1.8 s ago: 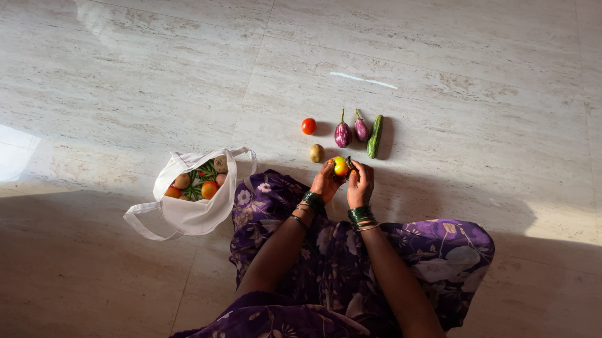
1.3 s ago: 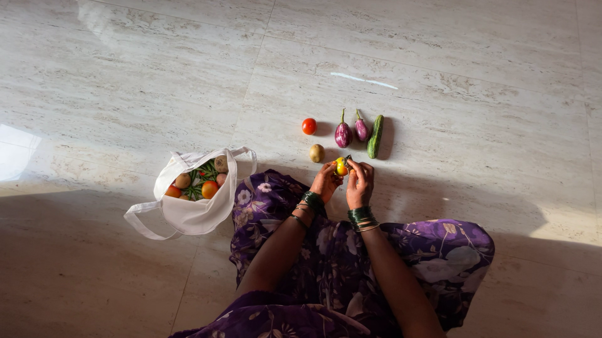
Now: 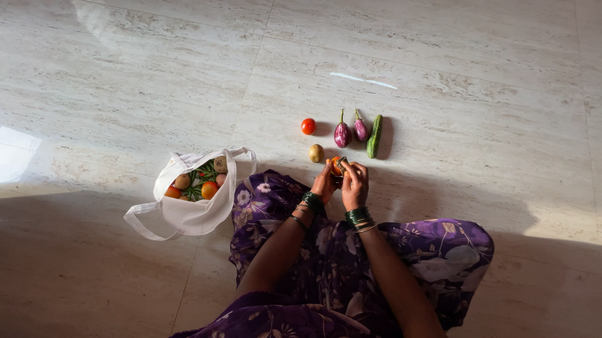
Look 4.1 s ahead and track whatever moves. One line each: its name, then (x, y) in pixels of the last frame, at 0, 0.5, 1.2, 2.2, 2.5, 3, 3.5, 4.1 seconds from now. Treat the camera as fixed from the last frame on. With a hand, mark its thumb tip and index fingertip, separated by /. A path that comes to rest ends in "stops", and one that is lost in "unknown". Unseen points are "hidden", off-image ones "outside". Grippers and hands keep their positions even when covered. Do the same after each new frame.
left hand: (327, 161)/(342, 164) (327, 158)/(343, 167) (330, 161)/(341, 163) (334, 165)/(336, 156) (339, 169)/(336, 162) (334, 166)/(337, 159) (344, 168)/(345, 168) (318, 156)/(336, 162)

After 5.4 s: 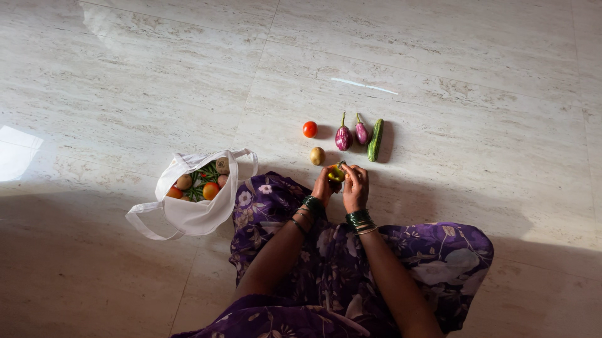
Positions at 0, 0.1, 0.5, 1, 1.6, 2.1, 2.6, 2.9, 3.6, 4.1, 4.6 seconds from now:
orange-yellow tomato: (336, 174) (338, 175) (333, 174) (330, 176) (334, 178) (326, 174) (334, 174) (331, 174) (315, 164) (295, 136) (296, 132)
small green patterned cloth: (341, 167) (343, 166) (339, 168) (336, 170) (337, 169) (333, 171) (341, 168) (339, 169) (349, 169) (358, 170) (376, 166)
left hand: (329, 167)/(339, 168) (329, 168)/(339, 170) (324, 165)/(333, 169) (321, 165)/(331, 172) (325, 164)/(337, 171) (317, 163)/(321, 166) (324, 164)/(333, 168) (321, 163)/(333, 171) (322, 156)/(314, 156) (303, 145)/(291, 119) (298, 143)/(281, 125)
right hand: (347, 175)/(344, 165) (350, 174)/(347, 164) (345, 176)/(343, 167) (342, 178)/(340, 167) (345, 177)/(341, 166) (336, 180)/(335, 167) (348, 176)/(344, 165) (343, 177)/(341, 166) (352, 173)/(355, 165) (362, 173)/(366, 164) (378, 173)/(383, 159)

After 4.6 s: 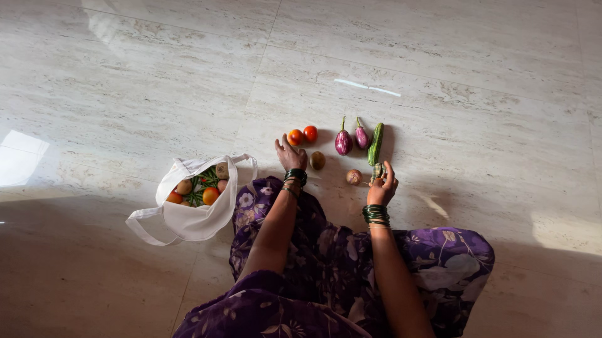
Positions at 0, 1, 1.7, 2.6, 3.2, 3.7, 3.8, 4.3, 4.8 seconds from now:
large red-orange tomato: (211, 195) (206, 200) (334, 173) (343, 176) (342, 176) (342, 174) stops
small green patterned cloth: (377, 172) (376, 174) (367, 177) (350, 171) (350, 173) (350, 173) (350, 172) (340, 174) (338, 176)
left hand: (300, 150)/(283, 132) (218, 197)/(199, 191) (326, 174)/(324, 161) (333, 176)/(336, 168) (331, 176)/(336, 168) (331, 172)/(345, 175) (328, 171)/(343, 175) (326, 171)/(342, 172) (323, 172)/(335, 166)
right hand: (379, 178)/(384, 165) (373, 181)/(373, 172) (370, 177)/(372, 168) (356, 179)/(354, 164) (356, 179)/(353, 166) (355, 178)/(354, 164) (355, 178)/(354, 165) (347, 185)/(340, 173) (346, 190)/(339, 176)

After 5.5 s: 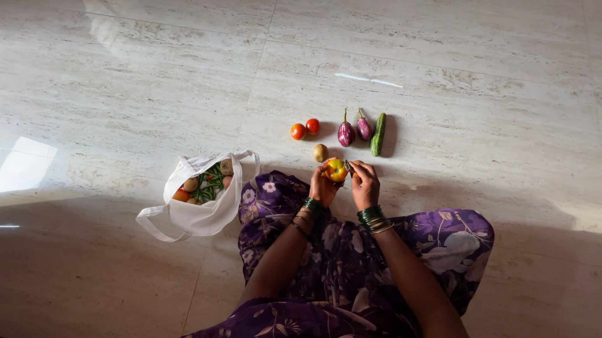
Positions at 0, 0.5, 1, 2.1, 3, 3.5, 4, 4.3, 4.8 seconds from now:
small green patterned cloth: (348, 166) (345, 164) (348, 166) (336, 169) (342, 165) (347, 164) (340, 171) (348, 165) (351, 165)
left hand: (324, 166)/(335, 159) (325, 165)/(337, 159) (323, 164)/(332, 158) (325, 164)/(343, 165) (324, 159)/(348, 168) (331, 165)/(337, 166) stops
right hand: (356, 173)/(351, 160) (353, 172)/(347, 160) (352, 174)/(352, 164) (345, 179)/(337, 166) (349, 173)/(345, 161) (355, 172)/(350, 159) (349, 179)/(341, 170) (356, 171)/(352, 162) (359, 172)/(353, 164)

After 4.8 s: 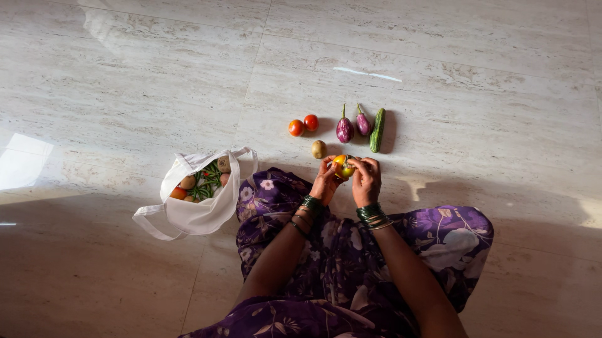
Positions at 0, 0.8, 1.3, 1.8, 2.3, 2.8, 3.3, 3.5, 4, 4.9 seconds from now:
large red-orange tomato: (342, 166) (338, 162) (336, 162) (341, 166) (338, 174) (336, 175) (330, 165) (336, 168) (337, 174) (333, 170)
small green patterned cloth: (349, 161) (349, 161) (340, 166) (349, 163) (341, 164) (334, 168) (334, 171) (332, 173) (341, 169) (336, 170)
left hand: (333, 164)/(335, 157) (332, 165)/(330, 152) (328, 163)/(327, 156) (330, 167)/(340, 159) (327, 161)/(342, 164) (322, 160)/(341, 161) (311, 157)/(331, 153) (319, 159)/(339, 156) (320, 159)/(338, 163) (311, 160)/(335, 160)
right hand: (357, 169)/(351, 161) (357, 168)/(351, 159) (351, 174)/(343, 163) (357, 170)/(353, 159) (349, 172)/(345, 159) (344, 176)/(337, 164) (343, 178)/(335, 165) (342, 180)/(334, 167) (351, 174)/(343, 164) (346, 176)/(339, 165)

